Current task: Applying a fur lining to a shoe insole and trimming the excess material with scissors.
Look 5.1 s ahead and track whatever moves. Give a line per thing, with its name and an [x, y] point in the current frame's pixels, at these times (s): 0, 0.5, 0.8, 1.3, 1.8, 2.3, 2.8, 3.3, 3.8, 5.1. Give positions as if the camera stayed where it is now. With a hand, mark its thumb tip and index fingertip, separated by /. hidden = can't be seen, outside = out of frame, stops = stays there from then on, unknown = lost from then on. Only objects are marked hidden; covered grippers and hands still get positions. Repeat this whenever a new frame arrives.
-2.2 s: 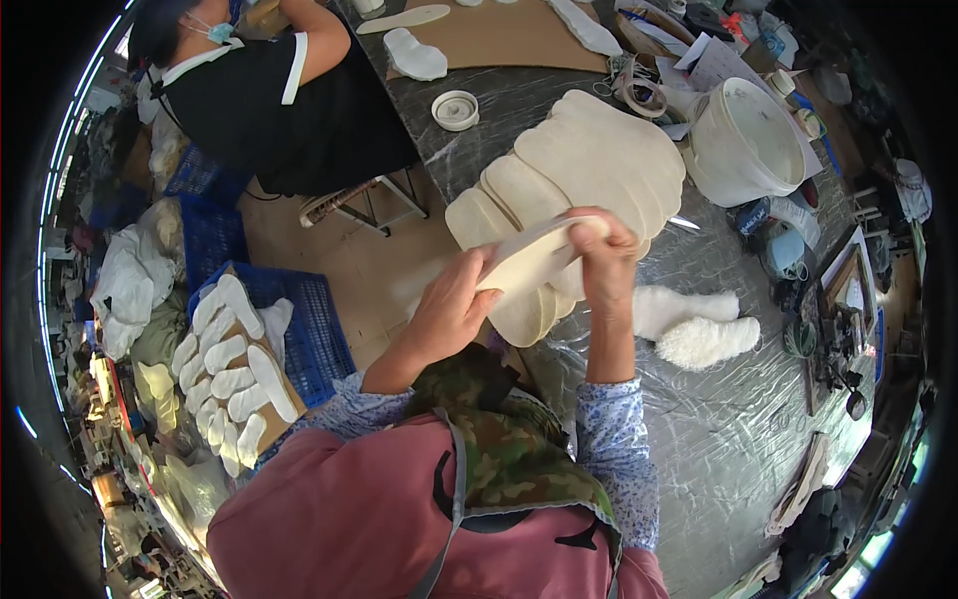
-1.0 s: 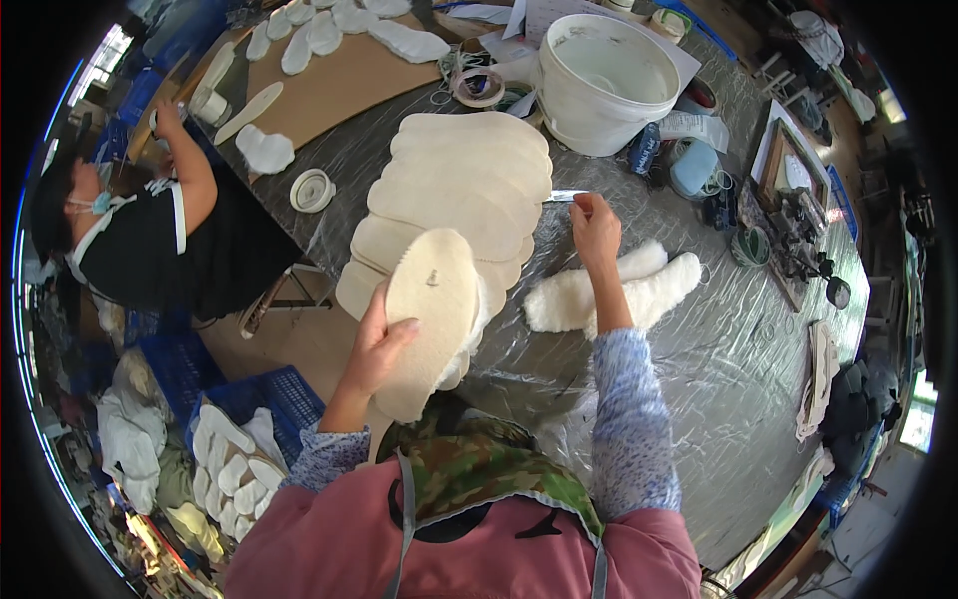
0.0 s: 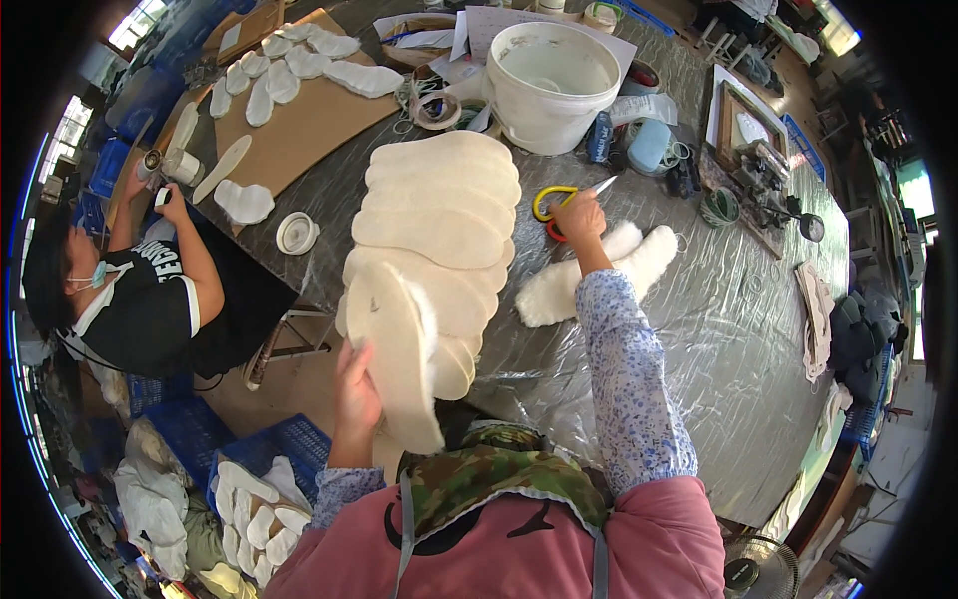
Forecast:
beige insole with white fur lining: [395, 352] [474, 325] [600, 379] [650, 433] [657, 446] [649, 443] [651, 450] [649, 456] [646, 462] [650, 467]
red and yellow scissors: [572, 204] [606, 331] [718, 432] [726, 516] [699, 520] [695, 522] [690, 524] [698, 523] [700, 533] [691, 533]
left hand: [370, 344]/[368, 316] [442, 312]/[436, 252] [577, 393]/[578, 313] [646, 418]/[657, 383] [661, 442]/[670, 404] [652, 441]/[663, 401] [654, 450]/[665, 405] unknown
right hand: [553, 205]/[589, 203] [576, 329]/[586, 317] [638, 393]/[662, 368] [673, 490]/[701, 458] [633, 514]/[671, 479] [631, 520]/[661, 482] [630, 517]/[653, 490] [630, 519]/[664, 487] [660, 536]/[636, 501] [634, 539]/[643, 493]

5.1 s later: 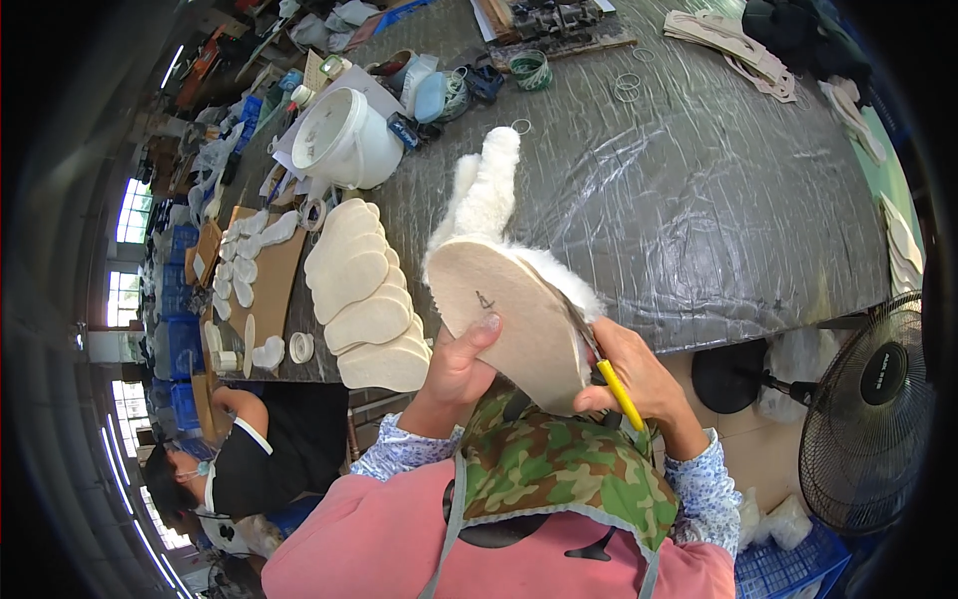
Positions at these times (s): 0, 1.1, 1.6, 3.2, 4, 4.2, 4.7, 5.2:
beige insole with white fur lining: [509, 317] [518, 316] [516, 312] [513, 327] [512, 331] [517, 328] [485, 303] [541, 260]
red and yellow scissors: [597, 355] [599, 336] [605, 337] [594, 345] [585, 332] [589, 334] [631, 271] [657, 272]
left hand: [492, 322]/[496, 271] [511, 330]/[512, 278] [505, 331]/[508, 279] [505, 349]/[509, 302] [507, 352]/[513, 303] [511, 348]/[517, 298] [435, 266]/[483, 242] [542, 292]/[538, 263]
right hand: [573, 408]/[595, 352] [562, 394]/[602, 323] [564, 382]/[621, 337] [556, 394]/[605, 335] [548, 396]/[597, 315] [547, 389]/[599, 323] [634, 284]/[649, 260] [553, 208]/[547, 201]

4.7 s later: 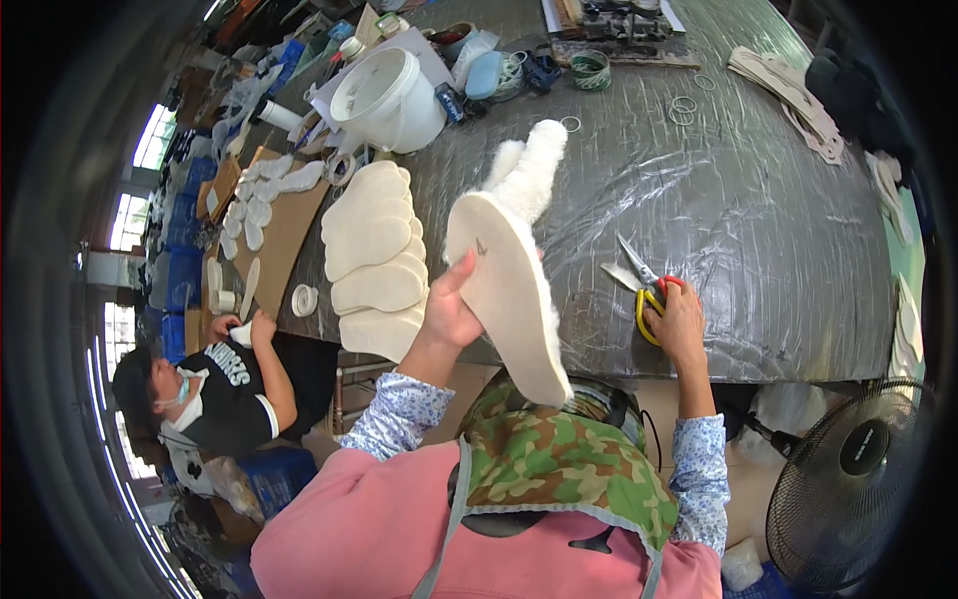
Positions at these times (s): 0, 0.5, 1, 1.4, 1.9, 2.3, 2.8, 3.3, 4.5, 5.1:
beige insole with white fur lining: [509, 295] [568, 262] [550, 279] [555, 142] [528, 185] [529, 199] [541, 195] [555, 202] [488, 187] [488, 187]
red and yellow scissors: [648, 288] [673, 294] [673, 294] [673, 294] [673, 294] [673, 294] [673, 294] [673, 294] [643, 292] [649, 216]
white fur insole: [503, 165] [503, 165] [503, 165] [503, 165] [503, 165] [503, 165] [403, 196] [396, 212] hidden hidden
white fur insole: [534, 168] [534, 168] [534, 168] [534, 168] [534, 168] [534, 168] [541, 132] [566, 140] hidden hidden
small scrap of fur trimming: [618, 277] [618, 277] [618, 277] [618, 277] [618, 277] [618, 277] [618, 277] [618, 277] [618, 277] [602, 295]
left hand: [466, 249]/[516, 233] [563, 293]/[563, 263] [503, 331]/[504, 315] [495, 273]/[484, 244] [504, 217]/[495, 202] [502, 241]/[495, 214] [474, 279]/[450, 249] [470, 278]/[438, 250] [527, 308]/[530, 280] [581, 299]/[588, 288]
right hand: [649, 301]/[668, 282] [591, 213]/[586, 204] [585, 229]/[586, 222] [581, 114]/[585, 98] [538, 244]/[518, 216] [544, 201]/[520, 195] [555, 181]/[525, 176] [573, 197]/[535, 183] [658, 319]/[673, 292] [664, 242]/[669, 216]

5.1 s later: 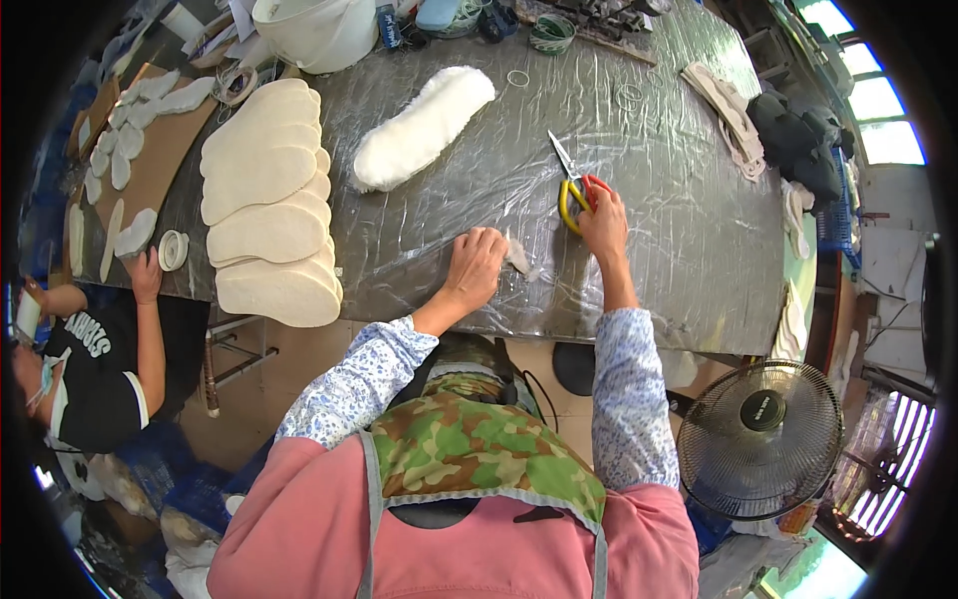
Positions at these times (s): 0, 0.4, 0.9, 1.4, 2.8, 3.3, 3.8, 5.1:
large brown cardboard sheet: [147, 165] [147, 165] [147, 165] [147, 165] [147, 165] [147, 165] [147, 165] [127, 173]
small scrap of fur trimming: [516, 256] [480, 264] [372, 319] [327, 400] [163, 317] [171, 313] [179, 308] [133, 322]
left hand: [494, 259]/[502, 248] [469, 266]/[479, 240] [371, 323]/[376, 295] [326, 396]/[331, 405] [166, 315]/[170, 299] [160, 268]/[161, 259] [184, 306]/[191, 303] [140, 340]/[143, 327]
right hand: [582, 212]/[591, 189] [490, 271]/[488, 259] [390, 325]/[378, 323] [324, 386]/[323, 389] [195, 157]/[198, 163] [189, 105]/[193, 111] [850, 313]/[860, 331] [172, 170]/[177, 176]

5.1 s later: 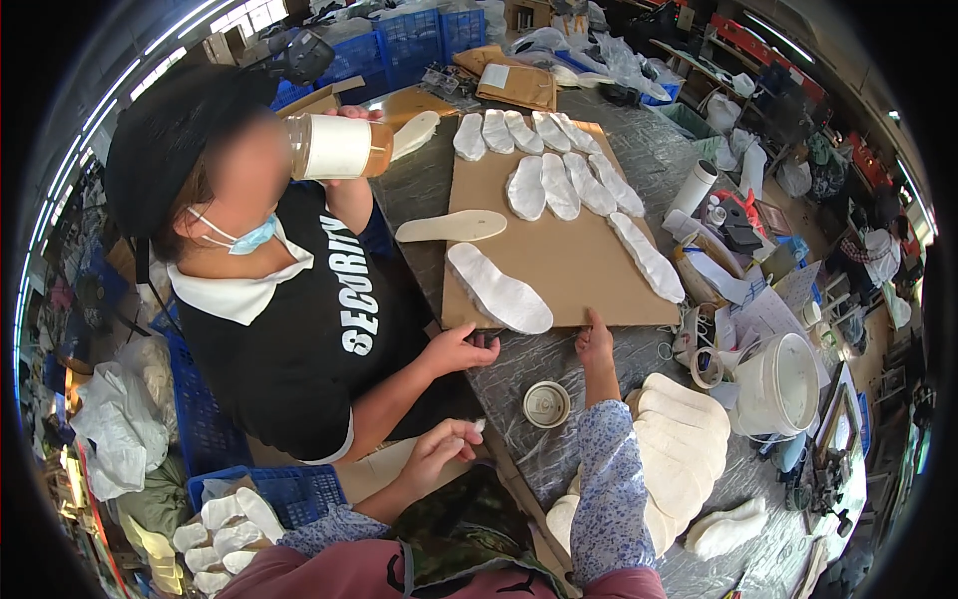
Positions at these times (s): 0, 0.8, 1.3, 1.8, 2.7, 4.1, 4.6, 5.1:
large brown cardboard sheet: [554, 232] [551, 247] [568, 260] [557, 386] [534, 537] hidden hidden hidden
left hand: [458, 441]/[473, 434] [428, 398]/[448, 380] [442, 332]/[460, 320] [437, 475]/[460, 456] outside/[440, 597] unknown
right hand: [590, 307]/[586, 316] [623, 306]/[626, 306] [624, 335]/[625, 330] [640, 454]/[645, 449] [656, 580]/[657, 576] unknown

